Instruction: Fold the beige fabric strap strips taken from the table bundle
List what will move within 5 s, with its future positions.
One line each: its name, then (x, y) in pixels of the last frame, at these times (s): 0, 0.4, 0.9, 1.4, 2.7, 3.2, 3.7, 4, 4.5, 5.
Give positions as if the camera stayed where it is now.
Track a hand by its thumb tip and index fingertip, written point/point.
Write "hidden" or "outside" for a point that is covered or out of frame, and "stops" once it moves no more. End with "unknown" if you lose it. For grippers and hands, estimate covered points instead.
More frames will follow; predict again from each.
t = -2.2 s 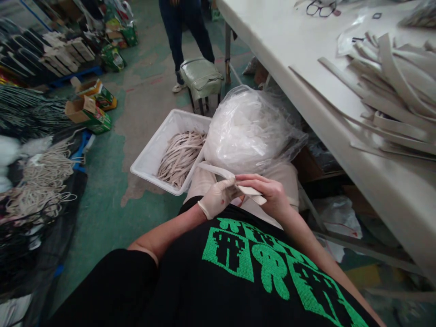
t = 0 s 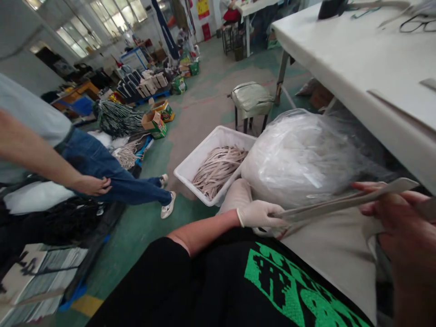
beige fabric strap: (293, 216) (225, 198) (200, 128) hidden hidden hidden hidden hidden hidden hidden
beige fabric strap: hidden (374, 200) (306, 223) (356, 218) (364, 269) (365, 268) (392, 303) (384, 304) (331, 257) (308, 227)
clear plastic sleeve: hidden hidden hidden hidden (294, 192) (294, 193) (294, 195) (303, 199) (297, 201) (253, 163)
left hand: (288, 226)/(287, 224) (214, 181)/(219, 175) (203, 136)/(200, 126) (276, 156)/(276, 150) (288, 225)/(303, 228) (290, 224)/(287, 224) (302, 202)/(303, 206) (310, 203)/(312, 208) (305, 202)/(303, 206) (258, 169)/(268, 168)

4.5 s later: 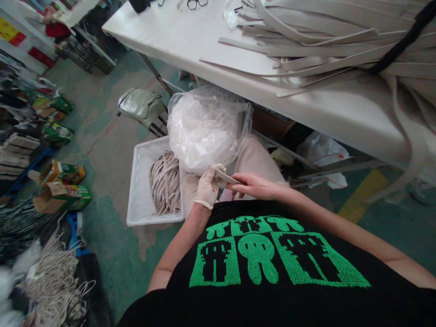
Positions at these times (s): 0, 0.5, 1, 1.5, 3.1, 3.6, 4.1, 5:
beige fabric strap: (249, 187) (218, 186) (203, 196) (200, 194) (217, 189) (215, 185) (215, 186) (223, 199)
clear plastic sleeve: (213, 168) (150, 175) (141, 211) (150, 202) (182, 197) (184, 192) (186, 188) (208, 197)
left hand: (216, 165)/(219, 167) (156, 177)/(167, 168) (145, 207)/(151, 199) (163, 197)/(166, 190) (200, 187)/(209, 186) unknown
right hand: (229, 189)/(230, 192) (216, 189)/(222, 197) (204, 199)/(200, 197) (197, 195)/(190, 186) (216, 191)/(212, 180) (230, 186)/(223, 174) (246, 210)/(235, 194) (243, 176)/(247, 185)

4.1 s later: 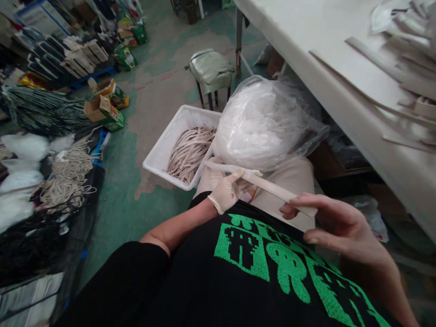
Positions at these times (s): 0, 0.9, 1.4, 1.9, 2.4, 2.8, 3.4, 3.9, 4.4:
beige fabric strap: (262, 183) (250, 198) (248, 207) (256, 195) (239, 203) (168, 161) hidden hidden hidden
clear plastic sleeve: (226, 168) (237, 188) (248, 207) (256, 195) (239, 203) (161, 155) hidden hidden hidden
left hand: (245, 170)/(253, 172) (211, 156)/(218, 155) (252, 169)/(252, 171) (274, 169)/(274, 163) (240, 197)/(242, 197) (146, 141)/(143, 130) unknown
right hand: (298, 225)/(286, 204) (306, 193)/(296, 203) (299, 148)/(283, 153) (276, 155)/(264, 155) (351, 131)/(343, 133) (289, 167)/(287, 164) (282, 180)/(277, 179) outside/(433, 124) outside

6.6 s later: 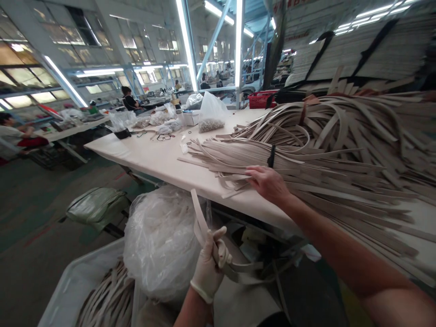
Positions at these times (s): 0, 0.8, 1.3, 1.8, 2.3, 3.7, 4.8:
bunch of beige fabric straps: (223, 256) (222, 271) (221, 274) (224, 232) (247, 241) outside outside
left hand: (209, 231)/(224, 231) (219, 249)/(229, 246) (217, 250)/(228, 247) (212, 206)/(224, 204) (212, 202)/(220, 199) (178, 318)/(184, 271) outside/(228, 302)
right hand: (248, 180)/(245, 176) (237, 161)/(236, 152) (233, 159)/(234, 156) (231, 178)/(230, 175) (252, 247)/(250, 243) outside (179, 263)/(188, 259)

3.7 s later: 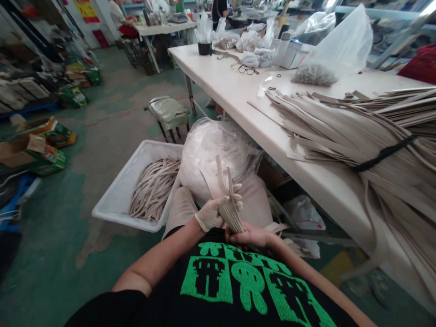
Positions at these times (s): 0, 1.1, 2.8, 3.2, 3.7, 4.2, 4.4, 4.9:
bunch of beige fabric straps: (235, 223) (247, 218) (274, 219) (281, 219) (275, 218) (278, 217) (280, 215) (275, 209)
left hand: (229, 197)/(233, 182) (254, 220)/(259, 215) (259, 211)/(263, 217) (254, 203)/(254, 205) (268, 227)/(267, 226) (254, 195)/(255, 198) (251, 193)/(253, 197) (259, 210)/(254, 209)
right hand: (230, 242)/(228, 241) (245, 171)/(245, 176) (275, 193)/(266, 190) (271, 197)/(265, 202) (264, 205)/(258, 209) (264, 211)/(265, 216) (272, 207)/(273, 213) (267, 200)/(264, 204)

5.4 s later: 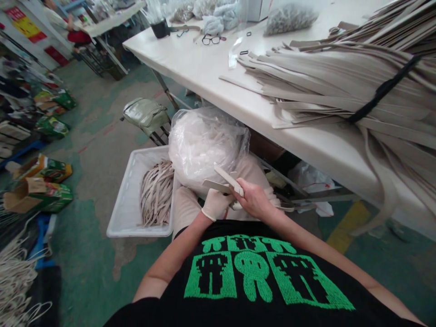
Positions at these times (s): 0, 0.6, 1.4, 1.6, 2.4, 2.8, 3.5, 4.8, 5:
bunch of beige fabric straps: (242, 193) (243, 188) (258, 218) (265, 198) (241, 192) (229, 189) (263, 197) (275, 218) (272, 223)
left hand: (239, 195)/(235, 197) (221, 173)/(226, 176) (199, 156)/(201, 156) (198, 174)/(201, 172) (209, 194)/(200, 181) (207, 191)/(201, 184) (209, 191)/(207, 192) (225, 188)/(226, 194) (224, 181)/(228, 187)
right hand: (230, 189)/(232, 192) (232, 192)/(235, 194) (258, 220)/(258, 223) (251, 203)/(253, 207) unknown

